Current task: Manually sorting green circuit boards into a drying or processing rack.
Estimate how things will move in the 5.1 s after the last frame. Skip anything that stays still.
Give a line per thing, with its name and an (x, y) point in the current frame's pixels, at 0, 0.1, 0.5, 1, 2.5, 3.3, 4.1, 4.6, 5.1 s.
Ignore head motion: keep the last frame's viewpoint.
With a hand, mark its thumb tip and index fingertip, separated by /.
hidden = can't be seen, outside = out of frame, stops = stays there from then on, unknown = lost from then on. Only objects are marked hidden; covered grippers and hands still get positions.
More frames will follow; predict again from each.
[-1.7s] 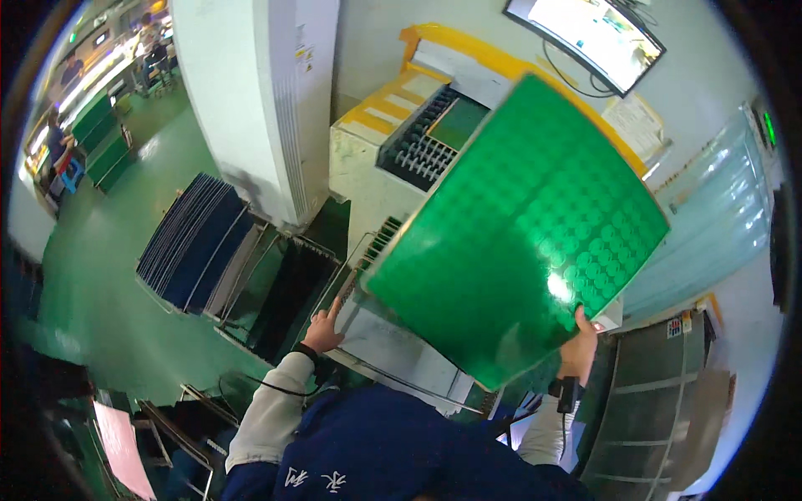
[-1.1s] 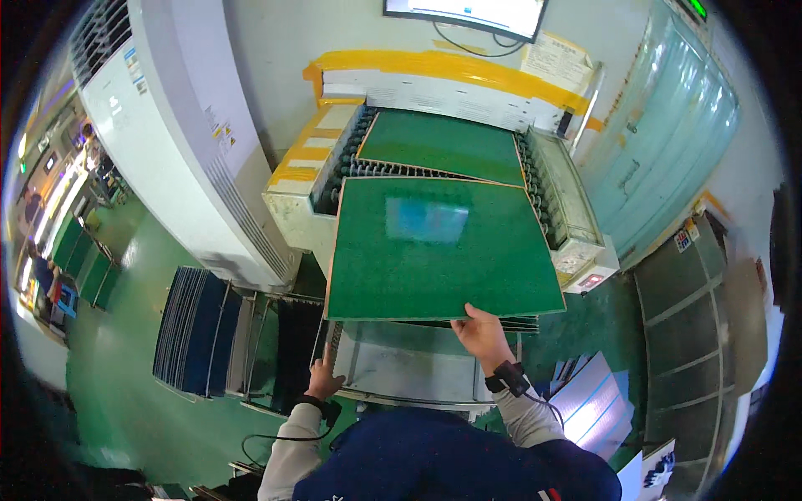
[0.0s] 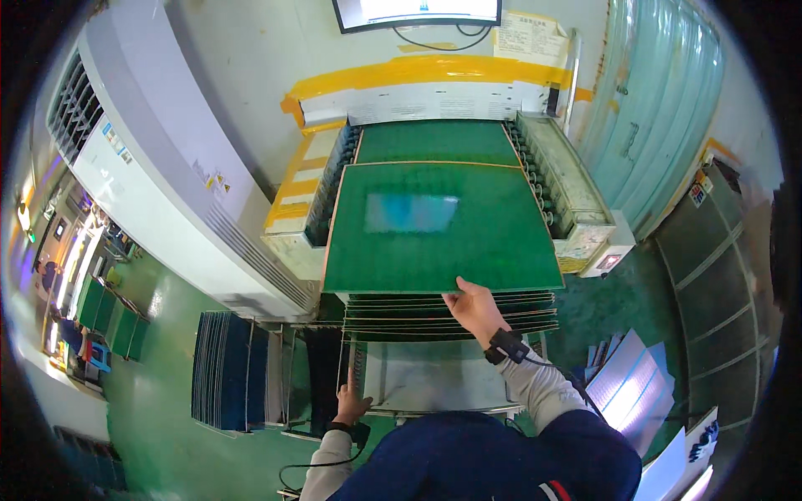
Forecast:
green circuit board panel: (440, 224) (443, 219) (444, 232) (441, 226) (415, 208) stops
left hand: (370, 402)/(346, 368) (370, 401)/(348, 368) (370, 403)/(347, 370) (370, 402)/(347, 369) (367, 403)/(346, 372) (413, 470)/(404, 469) (408, 457)/(401, 461) (383, 449)/(381, 449) (378, 446)/(374, 444)
right hand: (461, 280)/(458, 280) (463, 272)/(460, 272) (457, 285)/(456, 288) (455, 279)/(455, 284) (436, 268)/(428, 276) (439, 345)/(430, 334) (465, 344)/(461, 333) (464, 339)/(464, 332) (463, 337)/(464, 331)

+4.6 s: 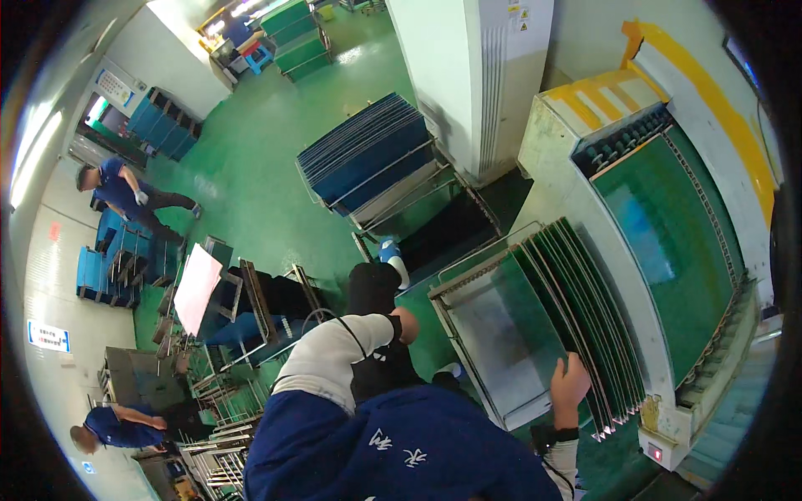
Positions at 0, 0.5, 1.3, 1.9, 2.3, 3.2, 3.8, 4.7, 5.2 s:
left hand: (405, 337)/(403, 333) (405, 331)/(404, 325) (432, 328)/(423, 329) (443, 293)/(442, 287) (391, 268)/(387, 248) (394, 257)/(379, 235) stops
right hand: (562, 361)/(568, 356) (563, 359)/(569, 356) (564, 357)/(570, 356) (554, 364)/(559, 368) (550, 359)/(556, 363) (551, 356)/(555, 360) (549, 356)/(554, 360) (545, 360)/(547, 362) (572, 376)/(580, 380)

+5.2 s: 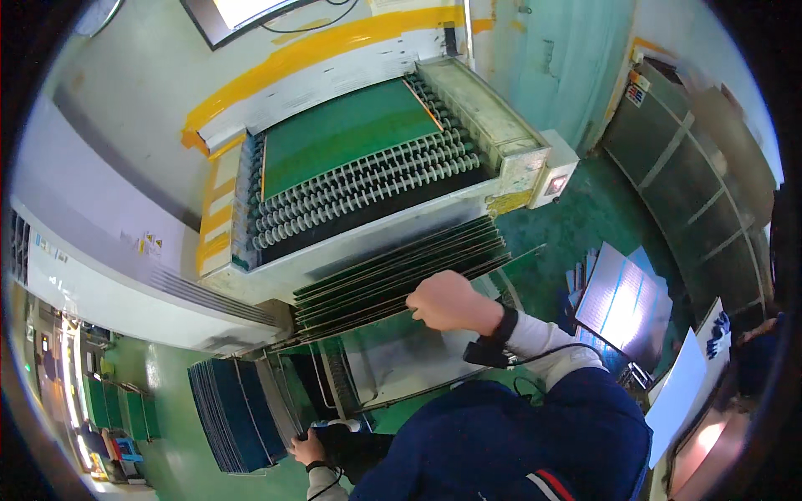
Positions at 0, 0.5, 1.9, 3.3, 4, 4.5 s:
green circuit board panel: (403, 319) (352, 227) (378, 215) (371, 204) (367, 197) (359, 192)
right hand: (420, 319)/(427, 310) (462, 243)/(457, 232) (398, 273)/(397, 274) (389, 260)/(389, 266) (386, 251)/(389, 258) (382, 241)/(384, 246)

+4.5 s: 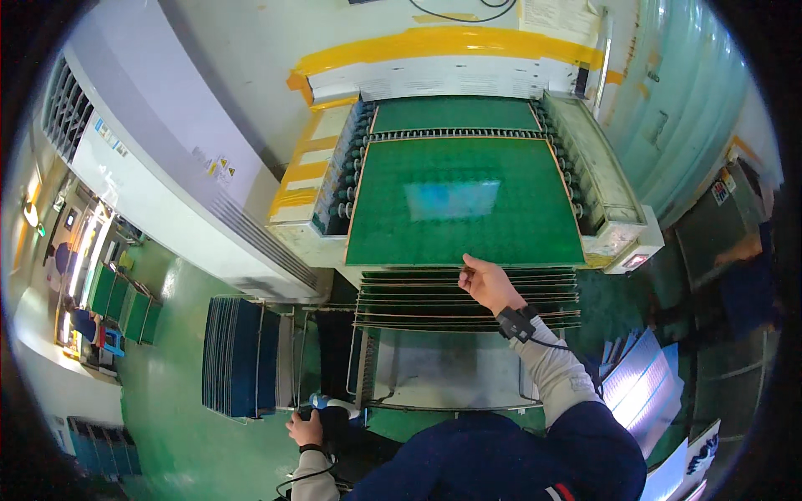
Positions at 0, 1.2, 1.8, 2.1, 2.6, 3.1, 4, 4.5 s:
green circuit board panel: (461, 199) (446, 180) stops
left hand: (314, 413)/(295, 414) (315, 413)/(295, 412) (319, 408)/(301, 410) (322, 409)/(304, 411) (324, 409)/(305, 411) (322, 409)/(306, 412) (351, 349)/(346, 342) (413, 329)/(407, 328)
right hand: (468, 256)/(469, 261) (462, 255)/(452, 263) (467, 339)/(466, 329) (471, 342)/(475, 336) (478, 334)/(481, 323) (477, 333)/(481, 321) (478, 327)/(481, 317) (472, 328)/(478, 319)

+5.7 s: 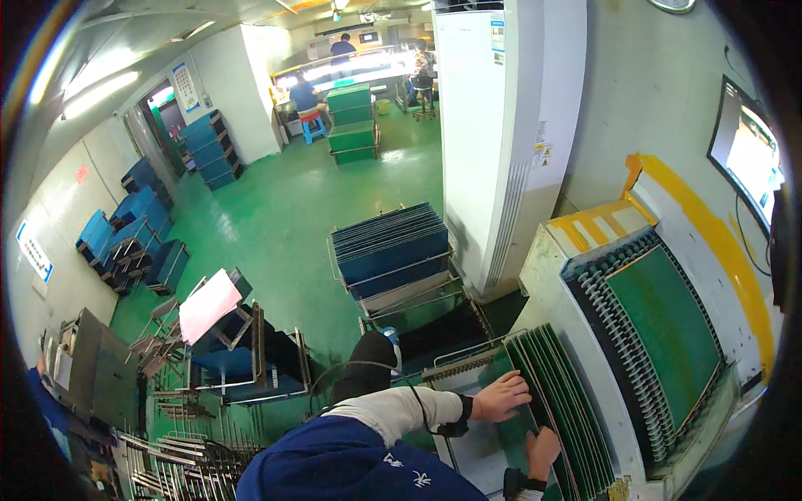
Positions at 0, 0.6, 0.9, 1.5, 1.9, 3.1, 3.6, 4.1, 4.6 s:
green circuit board panel: (516, 428) (516, 428) (516, 428) (516, 428) (516, 428) (527, 420) (522, 421) (545, 412) (638, 377)
left hand: (513, 413)/(529, 400) (508, 411)/(529, 395) (505, 411)/(530, 395) (504, 409)/(529, 391) (503, 410)/(531, 392) (485, 391)/(500, 373) (462, 374)/(466, 375) (464, 374)/(466, 375) (456, 371)/(459, 369)
right hand: (529, 435)/(539, 437) (528, 434)/(538, 434) (530, 433)/(539, 433) (530, 429)/(539, 430) (532, 430)/(540, 429) (546, 441)/(561, 436) (542, 452)/(556, 448) (602, 453)/(624, 448) (613, 473)/(620, 461)

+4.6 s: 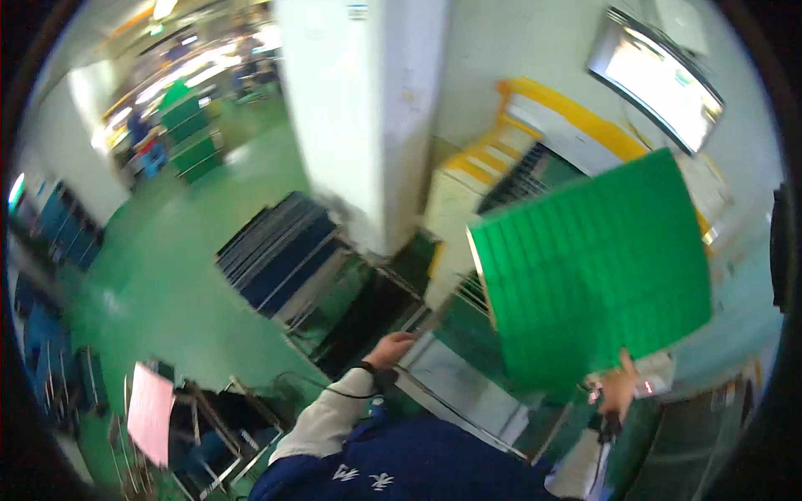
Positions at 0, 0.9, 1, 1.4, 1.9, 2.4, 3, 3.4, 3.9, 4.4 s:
green circuit board panel: (589, 276) (582, 268) (582, 266) (586, 261) (584, 256) (582, 252) stops
right hand: (612, 356)/(610, 345) (566, 315)/(561, 319) (564, 313)/(558, 317) (568, 301)/(561, 305) (567, 294)/(559, 299) (569, 289)/(560, 294) (527, 348)/(528, 343) (521, 361)/(525, 352) (518, 358)/(526, 351) (527, 355)/(534, 347)

